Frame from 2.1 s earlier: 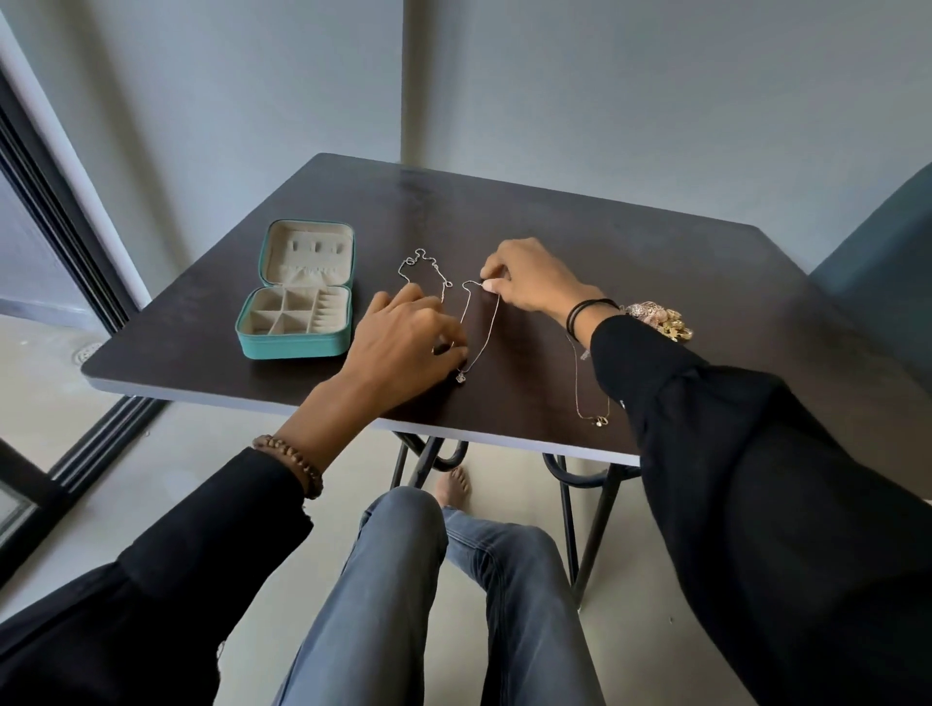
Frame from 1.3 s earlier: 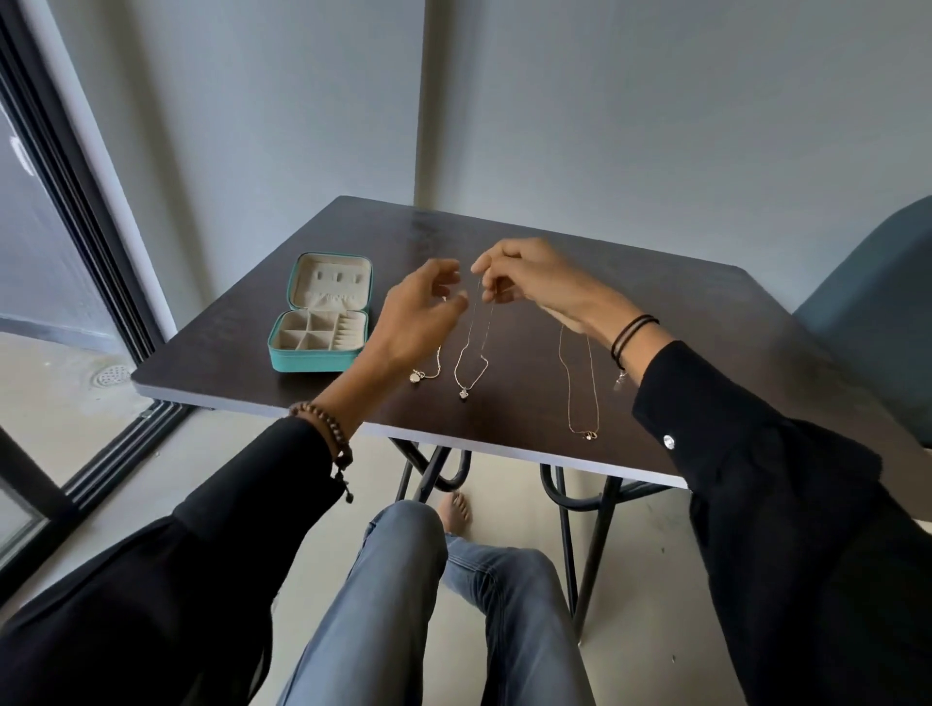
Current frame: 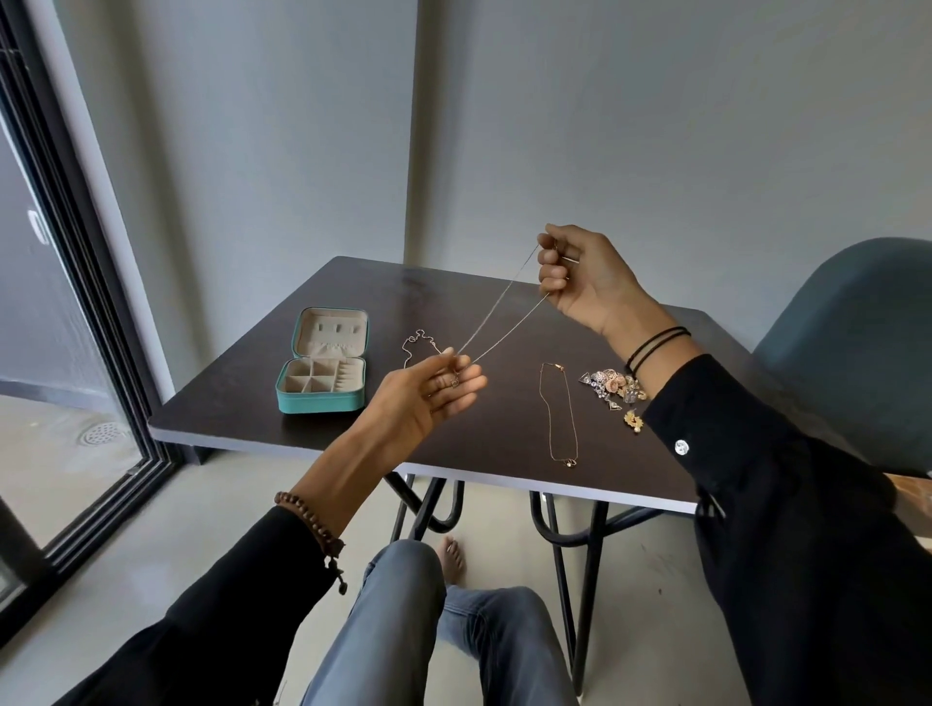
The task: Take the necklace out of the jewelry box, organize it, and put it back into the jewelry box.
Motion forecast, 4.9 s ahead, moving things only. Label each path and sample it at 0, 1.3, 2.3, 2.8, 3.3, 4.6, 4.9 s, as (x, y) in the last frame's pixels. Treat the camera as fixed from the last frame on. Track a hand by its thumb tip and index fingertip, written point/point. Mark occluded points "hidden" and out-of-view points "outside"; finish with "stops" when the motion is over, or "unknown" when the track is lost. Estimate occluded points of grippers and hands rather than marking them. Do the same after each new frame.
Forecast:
short silver necklace with small open pendant: (502, 313) (514, 344) (504, 352) (495, 379) (498, 394) (487, 401) (487, 401)
left hand: (454, 353)/(473, 362) (499, 404)/(493, 420) (492, 415)/(483, 410) (483, 419)/(486, 426) (494, 435)/(497, 430) (417, 396)/(417, 398) (415, 393)/(416, 388)
right hand: (544, 234)/(541, 245) (547, 268)/(551, 276) (515, 289)/(512, 297) (494, 337)/(488, 336) (488, 353)/(488, 350) (430, 343)/(441, 342) (438, 337)/(450, 353)

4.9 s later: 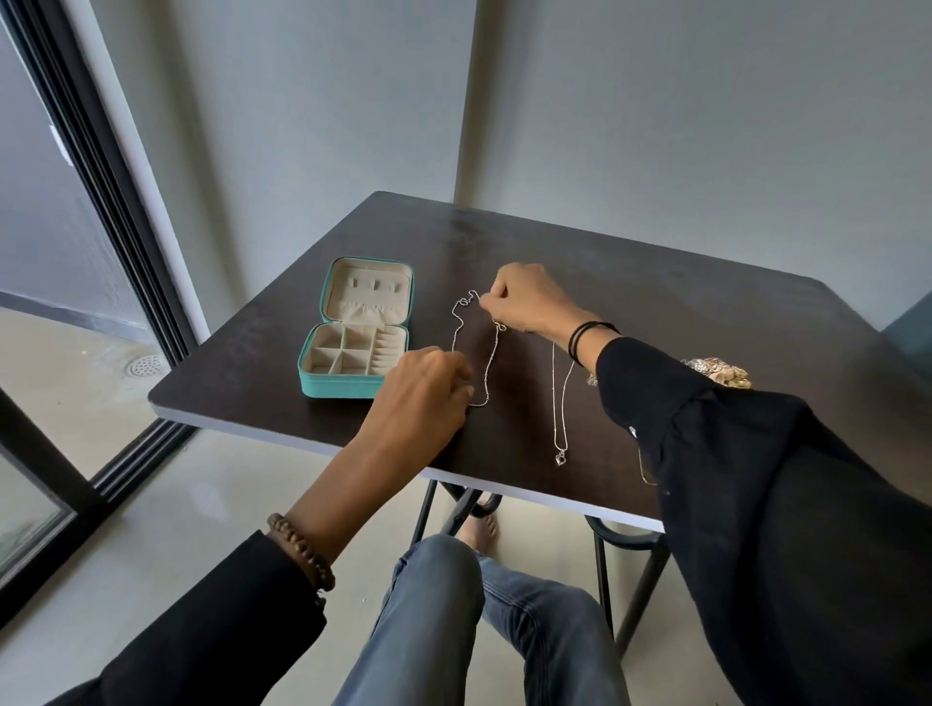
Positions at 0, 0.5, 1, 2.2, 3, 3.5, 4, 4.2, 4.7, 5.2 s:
long silver necklace with oval pendant: (478, 346) (516, 328) (538, 274) (593, 264) (567, 279) (558, 278) (543, 275) (544, 276) (530, 299) (502, 323)
left hand: (467, 378)/(467, 369) (467, 299)/(465, 266) (492, 307)/(509, 337) (483, 420)/(491, 425) (502, 411)/(503, 391) (492, 427)/(497, 405) (481, 417)/(497, 399) (490, 421)/(501, 399) (503, 435)/(502, 415) (506, 460)/(501, 434)
right hand: (495, 302)/(509, 323) (523, 208)/(515, 203) (551, 58)/(527, 43) (637, 51)/(619, 30) (611, 100)/(601, 83) (604, 121)/(598, 106) (597, 123)/(591, 105) (598, 125)/(590, 107) (581, 152)/(575, 132) (535, 202)/(527, 188)

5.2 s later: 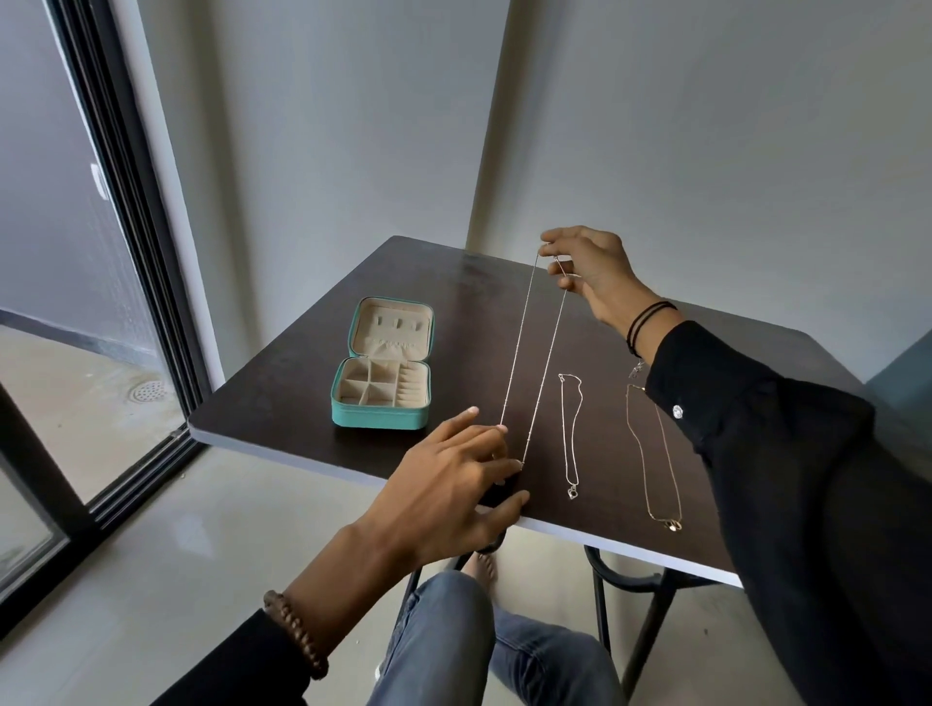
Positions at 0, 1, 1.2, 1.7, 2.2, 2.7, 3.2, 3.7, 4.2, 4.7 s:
long silver necklace with oval pendant: (533, 365) (514, 393) (513, 381) (513, 411) (515, 406) (524, 404) (526, 396) (511, 372) (522, 389) (554, 390)
left hand: (525, 492)/(518, 468) (539, 464)/(530, 452) (536, 437)/(534, 429) (540, 336)/(534, 333) (524, 285)/(539, 310) (512, 272)/(524, 267) (522, 263)/(560, 307) (484, 231)/(541, 276) (487, 253)/(529, 283) (520, 273)/(575, 373)
right hand: (550, 254)/(542, 242) (515, 317)/(510, 312) (512, 315)/(513, 310) (529, 315)/(521, 296) (531, 340)/(531, 324) (534, 408)/(526, 395) (556, 319)/(538, 302) (525, 350)/(508, 368) (531, 368)/(521, 397) (582, 294)/(570, 325)

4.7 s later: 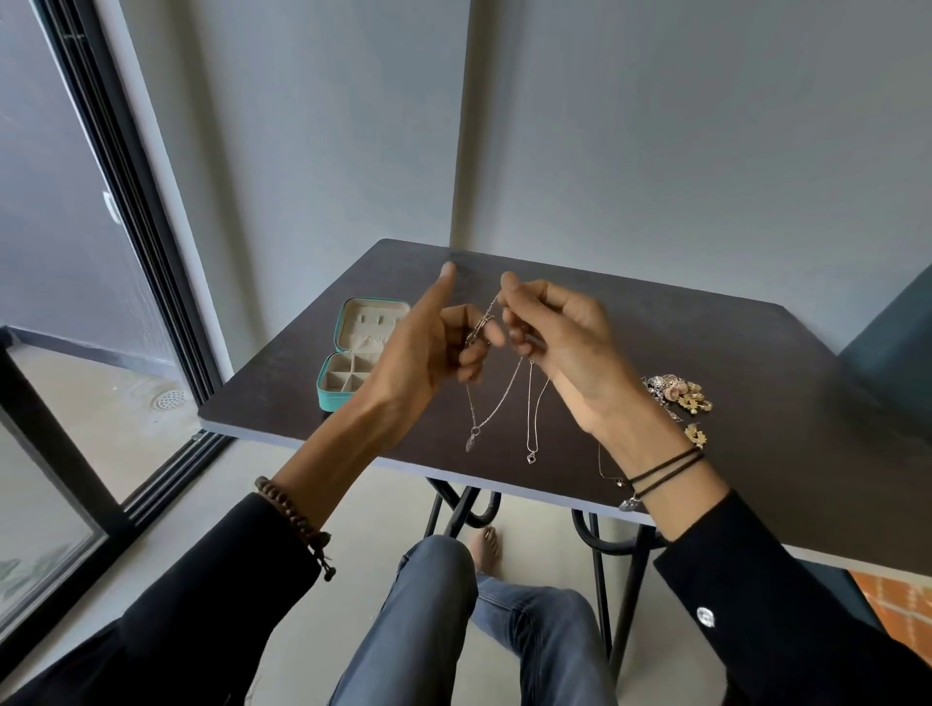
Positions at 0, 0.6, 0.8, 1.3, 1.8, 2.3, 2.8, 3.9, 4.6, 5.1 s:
long silver necklace with oval pendant: (486, 364) (485, 407) (484, 411) (499, 380) (514, 358) (503, 364) (520, 369) (516, 385) (536, 404) (535, 404)
left hand: (451, 269)/(502, 348) (449, 316)/(509, 363) (467, 329)/(500, 373) (490, 301)/(499, 342) (490, 298)/(515, 338) (474, 277)/(498, 334) (474, 301)/(508, 332) (480, 301)/(496, 379) (494, 321)/(518, 409) (495, 344)/(538, 417)
right hand: (505, 283)/(497, 309) (498, 369)/(488, 358) (501, 377)/(490, 363) (509, 355)/(503, 336) (539, 312)/(544, 301) (513, 323)/(505, 356) (549, 308)/(562, 349) (530, 327)/(520, 386) (552, 335)/(539, 400) (578, 333)/(579, 391)

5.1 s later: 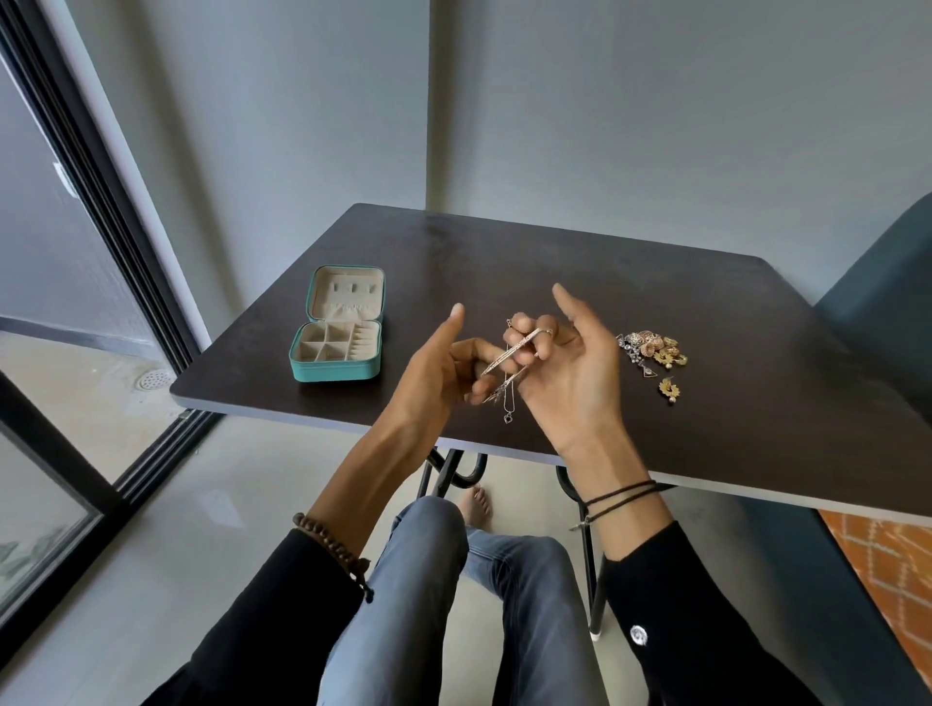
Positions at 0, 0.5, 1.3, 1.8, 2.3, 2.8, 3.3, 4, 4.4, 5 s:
long silver necklace with oval pendant: (507, 365) (495, 362) (402, 327) (378, 291) (391, 288) (375, 281) (361, 293) (363, 295) stops
teal jewelry box: (339, 329) (339, 329) (339, 329) (339, 329) (371, 334) (393, 340) stops
left hand: (465, 307)/(509, 378) (480, 311)/(465, 363) (392, 288)/(401, 319) (286, 284)/(298, 296) (318, 292)/(333, 323) (344, 298)/(354, 300) stops
right hand: (549, 292)/(550, 350) (497, 337)/(492, 383) (424, 296)/(412, 308) (381, 248)/(374, 260) (393, 242)/(387, 253) (379, 239)/(369, 245) (366, 259)/(355, 268) (370, 260)/(372, 267) (371, 271)/(369, 275) (388, 283)/(377, 273)

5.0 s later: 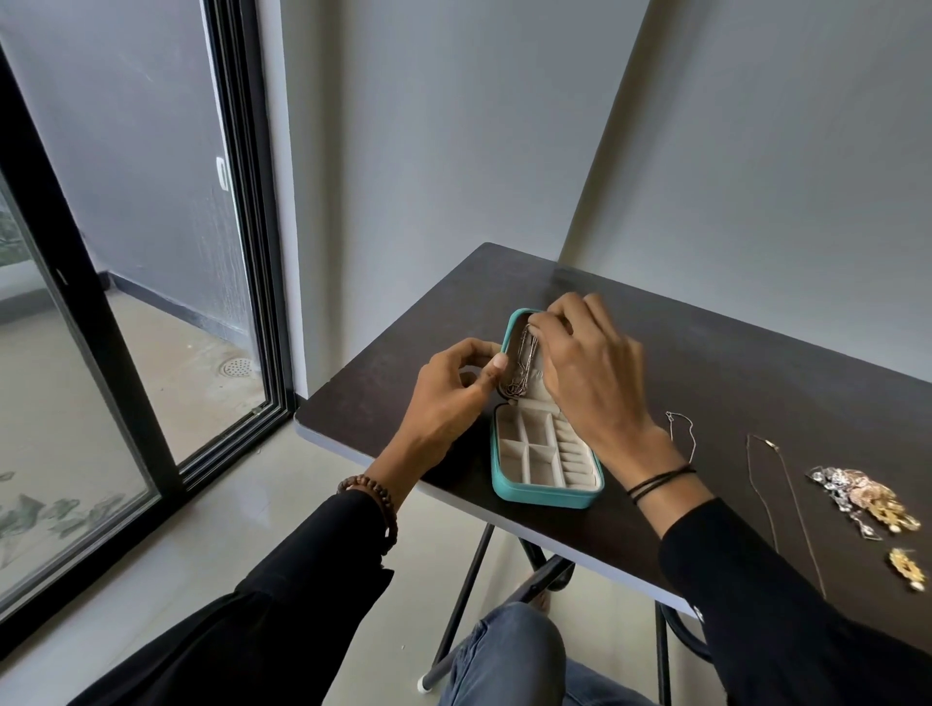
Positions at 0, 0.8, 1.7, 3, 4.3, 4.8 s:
short silver necklace with small open pendant: (683, 441) (683, 441) (683, 441) (683, 441) (676, 486) (693, 480)
left hand: (504, 351)/(508, 354) (502, 351)/(505, 352) (500, 352)/(504, 354) (542, 329)/(541, 325) (667, 415)/(656, 401) (684, 399)/(671, 394)
right hand: (554, 344)/(547, 332) (548, 355)/(538, 332) (533, 362)/(523, 326) (579, 403)/(571, 397) (699, 423)/(702, 418) (720, 422)/(718, 419)

